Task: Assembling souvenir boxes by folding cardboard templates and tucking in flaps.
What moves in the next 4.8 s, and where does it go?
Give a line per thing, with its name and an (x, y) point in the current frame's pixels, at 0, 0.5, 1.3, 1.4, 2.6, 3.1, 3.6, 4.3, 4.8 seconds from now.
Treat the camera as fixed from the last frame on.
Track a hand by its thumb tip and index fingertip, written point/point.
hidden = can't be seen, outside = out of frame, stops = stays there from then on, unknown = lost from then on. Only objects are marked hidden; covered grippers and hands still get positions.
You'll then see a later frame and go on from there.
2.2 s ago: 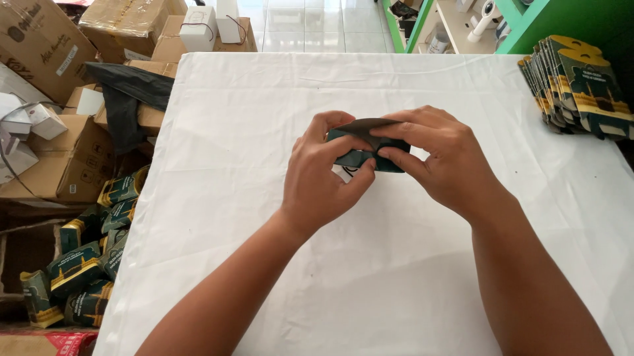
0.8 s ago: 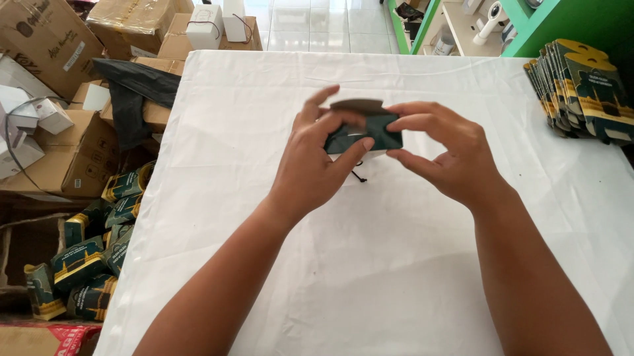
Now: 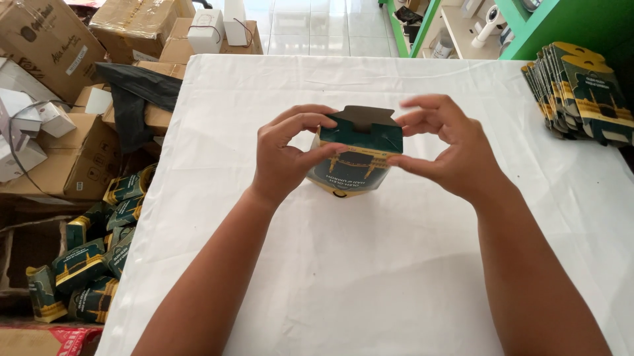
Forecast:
green and yellow souvenir box: (355, 154) (364, 142) (365, 164) (366, 165) (378, 161) (375, 159) (377, 160) (364, 153) (363, 153)
left hand: (348, 146)/(333, 122) (389, 197)/(365, 127) (381, 214)/(359, 177) (382, 215)/(360, 181) (386, 208)/(370, 165) (383, 204)/(366, 162) (385, 207)/(370, 163) (357, 151)/(314, 93) (355, 148)/(299, 83)
right hand: (388, 162)/(399, 115) (366, 165)/(388, 142) (383, 176)/(373, 117) (384, 171)/(375, 121) (382, 153)/(404, 138) (385, 145)/(391, 129) (391, 143)/(382, 131) (389, 158)/(402, 84) (386, 156)/(407, 80)

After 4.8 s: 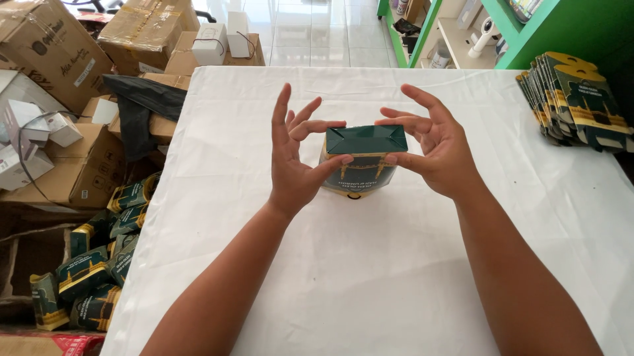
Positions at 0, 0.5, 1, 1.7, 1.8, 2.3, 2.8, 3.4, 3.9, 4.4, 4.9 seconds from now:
green and yellow souvenir box: (361, 159) (356, 170) (357, 133) (369, 173) (367, 173) (358, 156) (359, 162) (359, 162) (355, 164) (351, 163) (357, 165)
thin black cord: hidden hidden (356, 192) (375, 161) (378, 157) (390, 138) (404, 154) (413, 139) hidden hidden hidden
left hand: (352, 154)/(298, 93) (352, 161)/(346, 144) (317, 134)/(306, 124) (375, 193)/(352, 134) (369, 184)/(350, 141) (371, 189)/(340, 127) (367, 190)/(335, 131) (366, 189)/(337, 133) (369, 190)/(341, 135) (368, 191)/(335, 132) (360, 171)/(359, 144)
right hand: (383, 162)/(401, 89) (380, 171)/(380, 152) (379, 188)/(401, 95) (375, 170)/(383, 105) (368, 177)/(386, 99) (367, 199)/(384, 134) (412, 135)/(399, 138) (415, 140)/(420, 122) (383, 165)/(363, 161) (368, 170)/(364, 154) (370, 168)/(363, 144)

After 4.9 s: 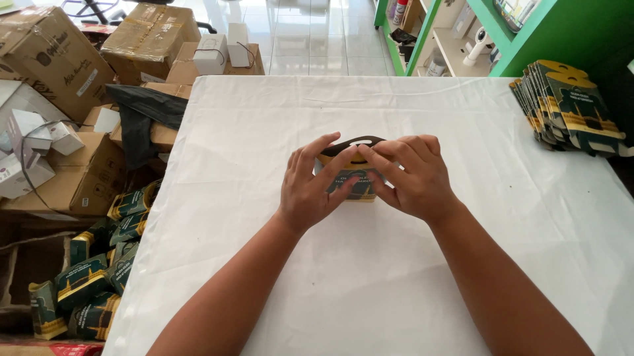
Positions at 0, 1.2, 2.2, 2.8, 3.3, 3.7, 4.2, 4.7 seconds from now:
left hand: (358, 176)/(356, 149) (344, 163)/(336, 149) (340, 161)/(326, 144) (342, 161)/(346, 145) (338, 153)/(338, 147) (351, 159)/(339, 153) (354, 160)/(343, 149) (350, 156)/(344, 153)
right hand: (367, 172)/(360, 149) (379, 162)/(378, 144) (376, 166)/(407, 131) (363, 169)/(368, 152) (374, 151)/(373, 144) (370, 152)/(375, 147) (368, 152)/(376, 147) (370, 153)/(377, 156)

